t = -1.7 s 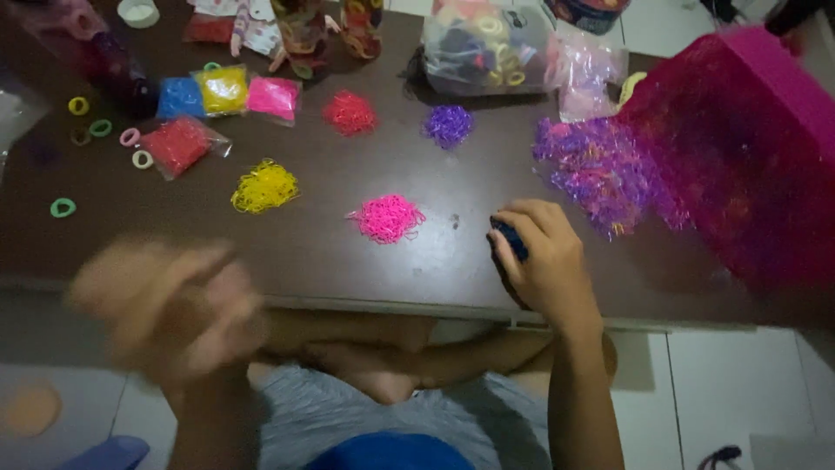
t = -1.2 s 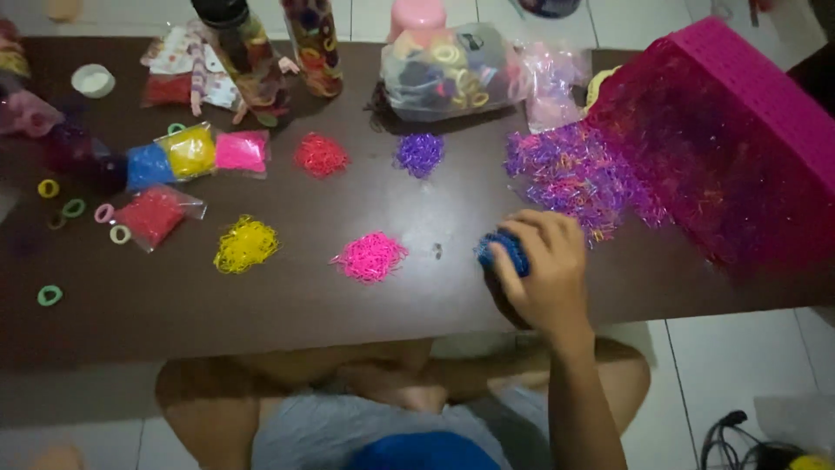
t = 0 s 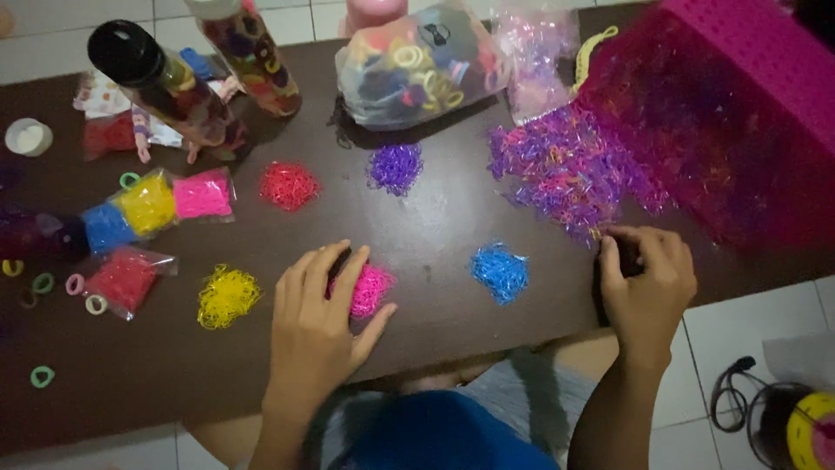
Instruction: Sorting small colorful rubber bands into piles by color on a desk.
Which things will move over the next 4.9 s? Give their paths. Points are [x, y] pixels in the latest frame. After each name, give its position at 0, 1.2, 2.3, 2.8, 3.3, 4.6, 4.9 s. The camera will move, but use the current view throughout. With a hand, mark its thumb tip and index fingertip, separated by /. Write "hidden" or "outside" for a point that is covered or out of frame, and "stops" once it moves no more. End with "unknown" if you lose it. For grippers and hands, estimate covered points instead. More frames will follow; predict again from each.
small pink rubber band: hidden [612, 237] [591, 251] [610, 248] [596, 246] [433, 337] [413, 331]
left hand: [387, 303]/[363, 249] [387, 302]/[360, 252] [387, 302]/[359, 250] [387, 301]/[358, 250] [385, 301]/[358, 250] [419, 348]/[421, 332] [398, 332]/[405, 324]
right hand: [610, 239]/[618, 227] [623, 242]/[626, 242] [595, 264]/[601, 262] [623, 257]/[626, 253] [604, 250]/[606, 237] [438, 343]/[440, 333] [432, 339]/[432, 326]

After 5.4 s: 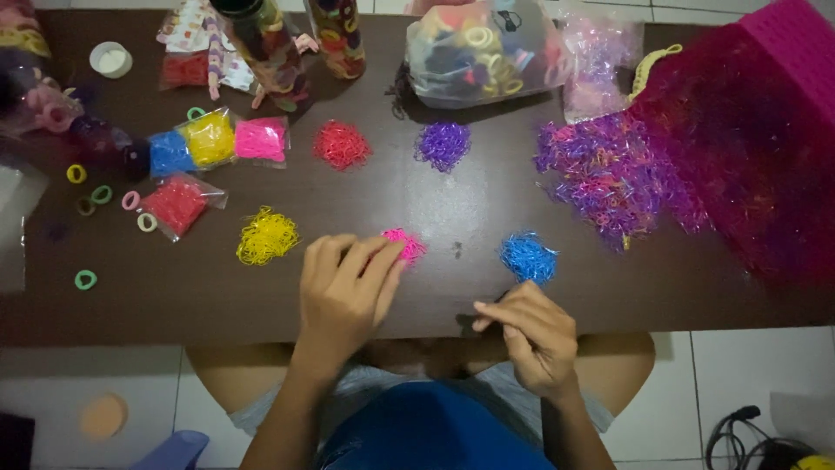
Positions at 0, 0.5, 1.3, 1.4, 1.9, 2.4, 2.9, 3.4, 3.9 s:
small yellow rubber band: [626, 243] [626, 243] [625, 241] [626, 240] [636, 239] [430, 307] [242, 225] [257, 225] hidden
left hand: [402, 260]/[400, 239] [419, 278]/[419, 238] [420, 279]/[418, 238] [419, 279]/[418, 238] [417, 280]/[417, 237] [420, 299]/[425, 290] [237, 233]/[236, 218] [256, 233]/[243, 211] [298, 245]/[278, 195]
right hand: [500, 322]/[481, 301] [520, 340]/[492, 318] [630, 250]/[637, 243] [635, 250]/[638, 245] [644, 244]/[648, 242] [439, 305]/[438, 303] [451, 303]/[442, 289] [473, 325]/[445, 304] [471, 327]/[444, 303]

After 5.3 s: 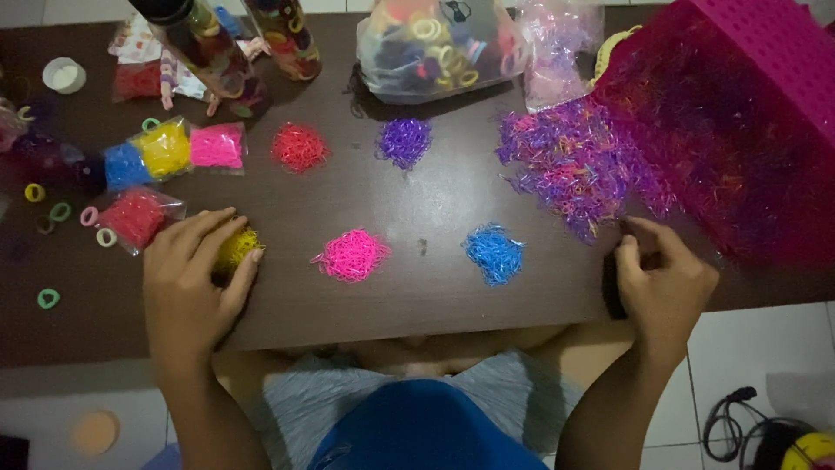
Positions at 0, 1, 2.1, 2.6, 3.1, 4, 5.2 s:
small red rubber band: hidden [587, 243] [314, 148] hidden hidden hidden hidden
left hand: [255, 254]/[239, 219] [310, 254]/[297, 234] [313, 157]/[307, 154] [334, 152]/[339, 128] [443, 228]/[429, 231] [455, 221]/[457, 206] [437, 207]/[433, 199]
right hand: [635, 242]/[643, 216] [594, 247]/[592, 240] [563, 253]/[564, 245] [609, 244]/[608, 227] [596, 235]/[601, 226] [574, 215]/[571, 211] [514, 192]/[518, 174]

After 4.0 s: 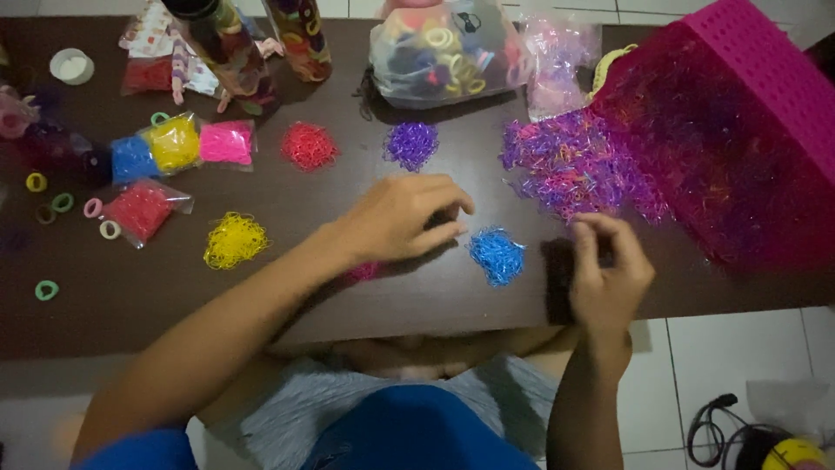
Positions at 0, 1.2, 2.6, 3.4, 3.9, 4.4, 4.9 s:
small purple rubber band: hidden [509, 185] [453, 193] [412, 136] hidden hidden hidden
left hand: [463, 227]/[464, 213] [445, 213]/[441, 205] [447, 192]/[450, 186] [405, 138]/[402, 136] [418, 152]/[418, 139] [417, 154]/[416, 144] [422, 157]/[417, 150]
right hand: [577, 224]/[574, 221] [518, 200]/[523, 183] [458, 190]/[456, 186] [544, 147]/[540, 148] [577, 148]/[582, 137] [553, 185]/[544, 165] [553, 153]/[553, 146]

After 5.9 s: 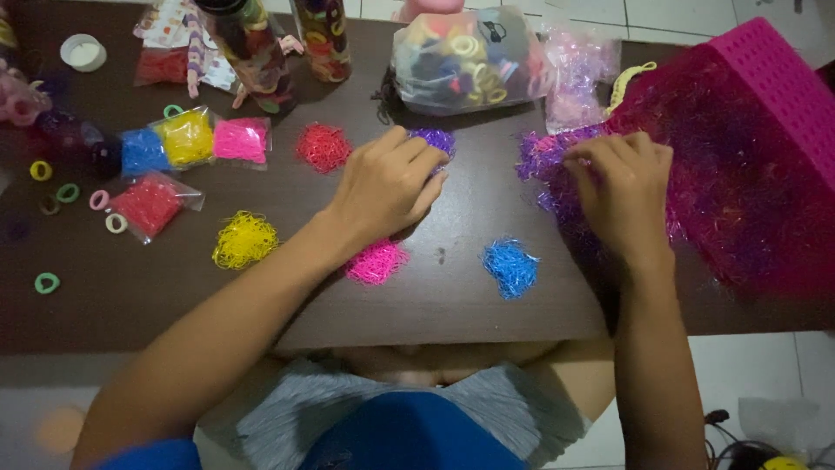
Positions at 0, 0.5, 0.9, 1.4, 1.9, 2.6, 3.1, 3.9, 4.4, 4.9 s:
small blue rubber band: [565, 161] [524, 211] [485, 246] hidden hidden hidden hidden hidden hidden hidden
left hand: [442, 168]/[436, 161] [442, 169]/[435, 162] [442, 167]/[436, 158] [442, 167]/[435, 159] [440, 165]/[438, 154] [443, 166]/[436, 159] [443, 169]/[436, 160] [460, 218]/[467, 201] [451, 201]/[450, 192] [375, 251]/[375, 246]
right hand: [570, 162]/[569, 161] [536, 224]/[527, 219] [480, 278]/[483, 244] [491, 299]/[494, 254] [607, 206]/[612, 195] [590, 199]/[595, 192] [588, 194]/[591, 195] [565, 202]/[559, 198] [560, 210]/[560, 204] [571, 205]/[568, 202]

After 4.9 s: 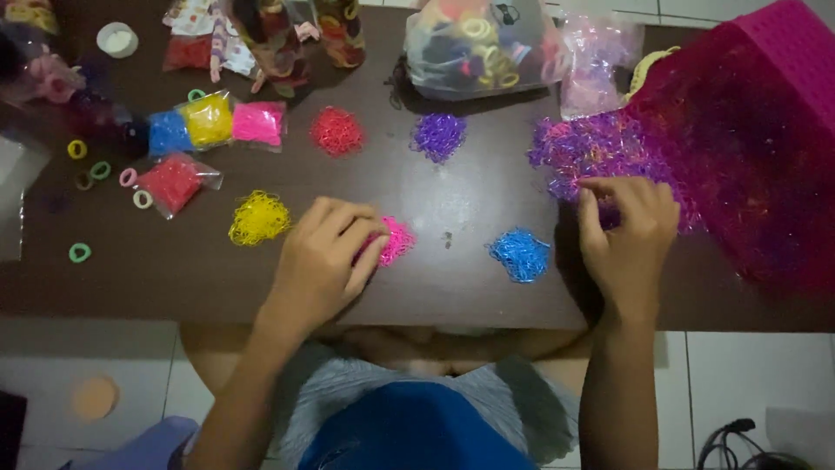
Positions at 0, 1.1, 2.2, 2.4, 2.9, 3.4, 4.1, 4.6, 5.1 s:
small yellow rubber band: hidden hidden hidden hidden [583, 227] [586, 219] [242, 215] hidden hidden
left hand: [382, 236]/[382, 231] [386, 244]/[382, 221] [386, 245]/[381, 220] [390, 243]/[386, 219] [558, 227]/[564, 206] [579, 212]/[578, 197] [237, 223]/[232, 215] [248, 225]/[231, 204] [254, 225]/[234, 203]
right hand: [585, 194]/[581, 191] [585, 232]/[589, 226] [591, 223]/[590, 227] [589, 222]/[586, 226] [589, 228]/[591, 230] [593, 226]/[603, 212] [595, 229]/[599, 219] [600, 228]/[604, 215] [628, 226]/[626, 209]

